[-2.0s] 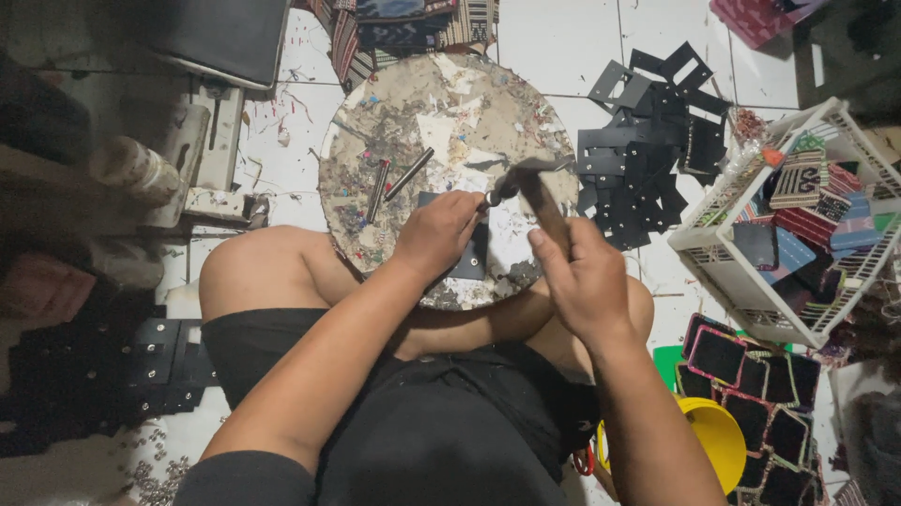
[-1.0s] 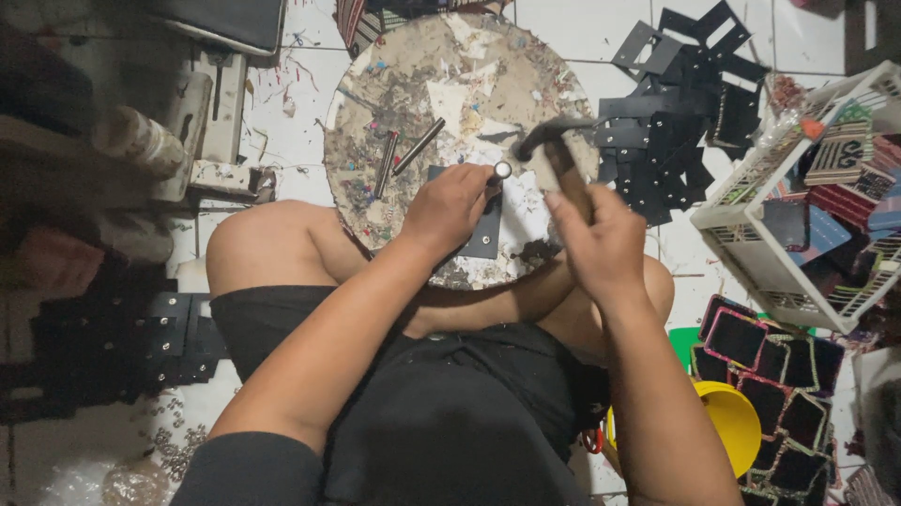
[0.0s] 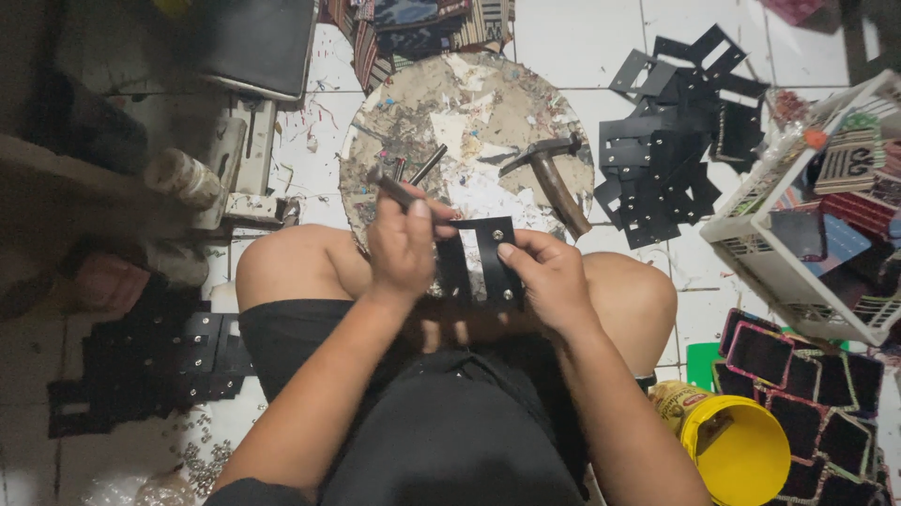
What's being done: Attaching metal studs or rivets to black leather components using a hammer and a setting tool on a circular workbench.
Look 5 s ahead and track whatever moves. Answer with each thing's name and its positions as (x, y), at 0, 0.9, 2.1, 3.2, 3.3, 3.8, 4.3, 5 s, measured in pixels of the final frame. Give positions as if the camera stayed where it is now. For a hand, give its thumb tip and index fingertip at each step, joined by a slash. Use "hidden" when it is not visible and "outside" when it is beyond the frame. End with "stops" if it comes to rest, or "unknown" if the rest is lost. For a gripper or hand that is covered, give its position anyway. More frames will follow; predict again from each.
black slotted leather piece with studs: (479, 261) (463, 264) (462, 323) (461, 330) (464, 314) (502, 239) (484, 230) (471, 226)
thick metal setting tool: (398, 194) (428, 237) (424, 210) stops
left hand: (419, 204)/(427, 202) (414, 254)/(415, 233) (442, 297)/(445, 251) (459, 289)/(468, 280) (458, 288)/(466, 280) (374, 197)/(378, 185) (395, 199)/(387, 188) (396, 207)/(388, 193)
right hand: (503, 250)/(500, 238) (533, 283)/(514, 269) (508, 299)/(492, 297) (489, 295)/(483, 293) (485, 297)/(480, 287) (544, 242)/(552, 223) (526, 234)/(533, 218) (504, 249)/(519, 230)

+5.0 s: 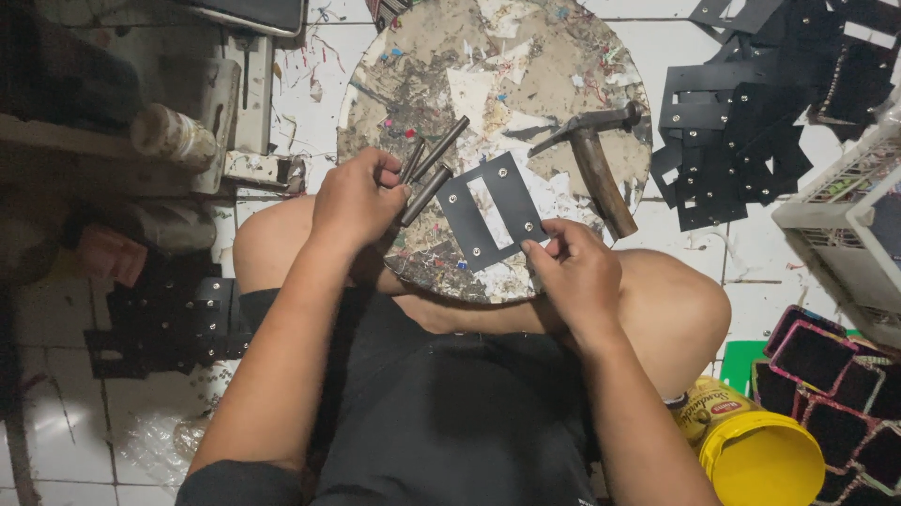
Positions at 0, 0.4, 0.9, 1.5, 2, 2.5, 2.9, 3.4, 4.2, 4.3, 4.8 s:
hammer with wooden handle: (594, 163) (594, 163) (594, 163) (594, 163) (594, 163) (592, 159) (647, 163) (606, 231) (572, 263) stops
thin metal punch: (408, 163) (392, 164) (509, 200) (510, 199) (514, 207) (515, 206) (530, 215) (534, 212) (508, 216) (503, 206) (504, 205)
left hand: (403, 191)/(395, 173) (389, 166)/(387, 160) (522, 212)/(524, 210) (526, 208)/(524, 205) (527, 212)/(523, 211) (534, 218)/(521, 224) (533, 227)/(529, 221) (518, 228)/(530, 217) (528, 222)/(522, 229) (519, 216)/(519, 219) (521, 212)/(519, 212)
right hand: (527, 246)/(547, 226) (526, 244)/(544, 225) (528, 244)/(545, 224) (529, 241)/(545, 223) (528, 241)/(544, 221) (591, 197)/(627, 172) (618, 206)/(641, 185) (597, 284)/(619, 263) (567, 284)/(585, 279) stops

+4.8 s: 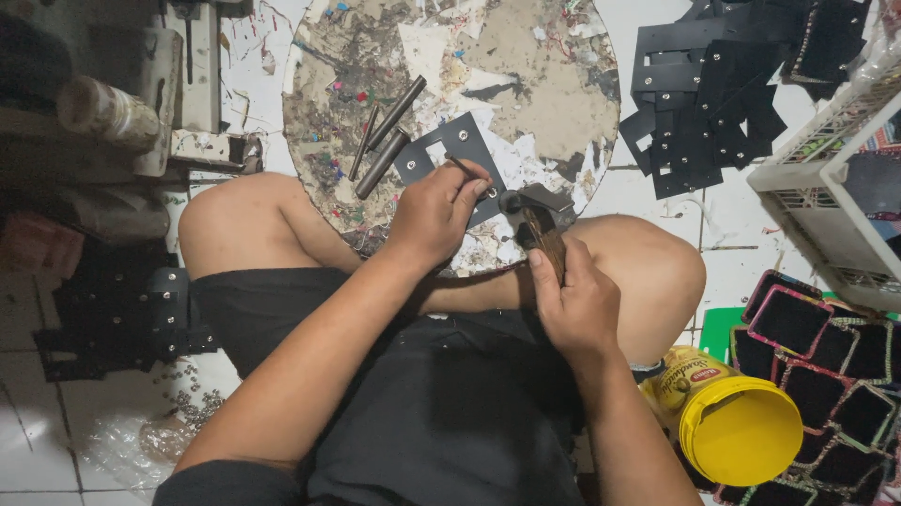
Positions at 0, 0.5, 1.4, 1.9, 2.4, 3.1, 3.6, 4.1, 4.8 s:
hammer with wooden handle: (542, 232) (542, 231) (555, 218) (536, 235) (538, 232) (525, 229) stops
thin metal punch: (465, 170) (470, 173) (499, 183) (471, 183) (458, 185) (457, 191) (442, 164) (454, 170) (461, 169)
left hand: (482, 177)/(481, 178) (489, 183)/(482, 189) (489, 200)/(491, 191) (487, 192)/(488, 185) (475, 191)/(480, 188) (472, 195)/(477, 188) (450, 170)/(455, 175) (466, 181)/(473, 177) (476, 182)/(478, 178)

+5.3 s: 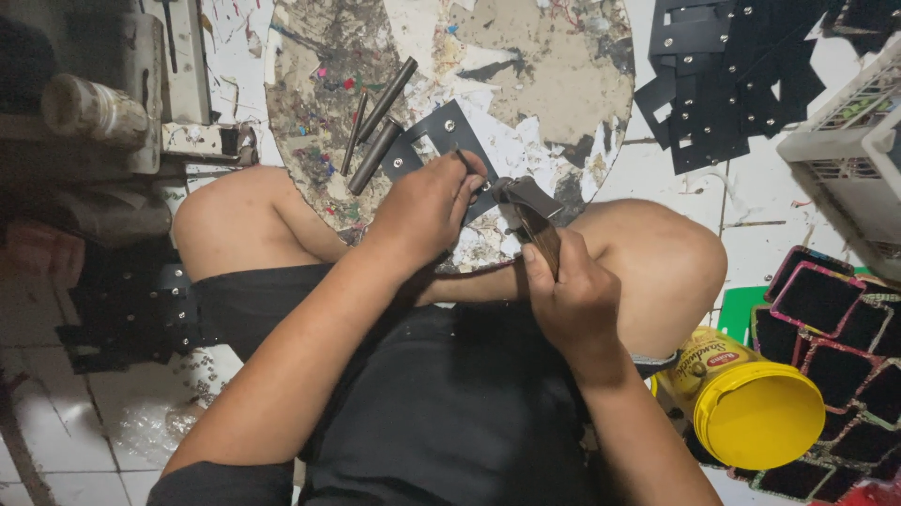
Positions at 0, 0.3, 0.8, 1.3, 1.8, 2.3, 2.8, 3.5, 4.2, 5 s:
hammer with wooden handle: (535, 224) (534, 223) (535, 223) (566, 204) (560, 204) (540, 223) (541, 220) (534, 220) (533, 228) (534, 227)
thin metal punch: (466, 163) (454, 158) (466, 163) (494, 174) (462, 167) (449, 161) (394, 131) (317, 89) stops
long metal setting rod: (387, 100) (387, 100) (387, 100) (387, 100) (387, 100) (387, 100) (387, 100) (387, 100) (388, 92) (448, 177)
left hand: (479, 179)/(480, 175) (472, 174)/(477, 170) (483, 180)/(480, 175) (481, 192)/(483, 180) (478, 184)/(475, 180) (470, 176)/(477, 173) (328, 112)/(305, 86) (338, 160)/(333, 148) (385, 134)/(381, 86) (462, 190)/(464, 175)
right hand: (534, 245)/(550, 239) (531, 246)/(552, 238) (536, 245)/(549, 242) (567, 245)/(576, 229) (554, 240)/(567, 230) (541, 243)/(553, 242) (541, 252)/(554, 240) (533, 250)/(553, 240) (533, 251)/(551, 242) (538, 245)/(549, 242)

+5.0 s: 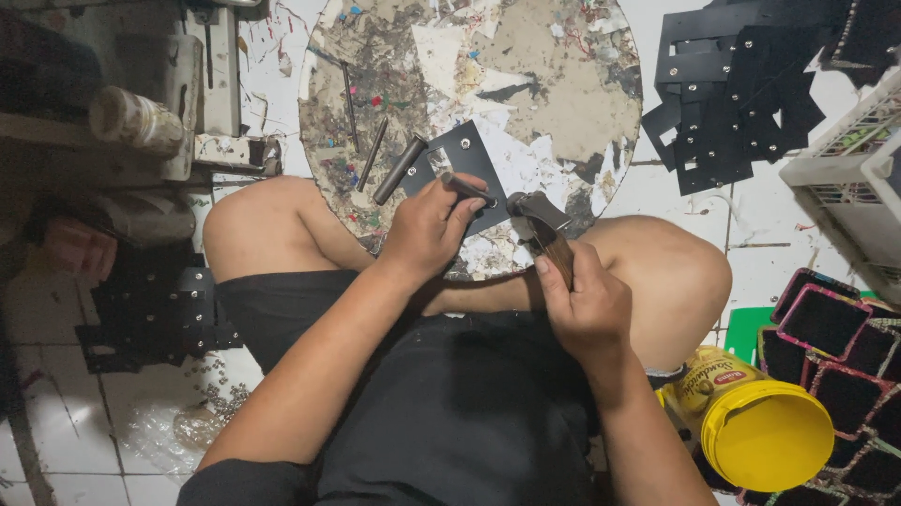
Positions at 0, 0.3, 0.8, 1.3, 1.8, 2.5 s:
hammer with wooden handle: (548, 238) (545, 236) (555, 245) (606, 248) (584, 250) (565, 248)
long metal setting rod: (467, 188) (476, 194) (498, 200) (469, 186) (480, 197) (494, 194)
left hand: (480, 200)/(482, 187) (485, 205)/(487, 192) (490, 216)/(493, 205) (478, 200)/(478, 188) (486, 207)/(487, 195) (488, 212)/(488, 203)
right hand: (551, 254)/(562, 252) (548, 258)/(561, 250) (550, 282)/(573, 272) (603, 274)/(602, 274) (582, 278)/(585, 270) (565, 280)/(577, 266)

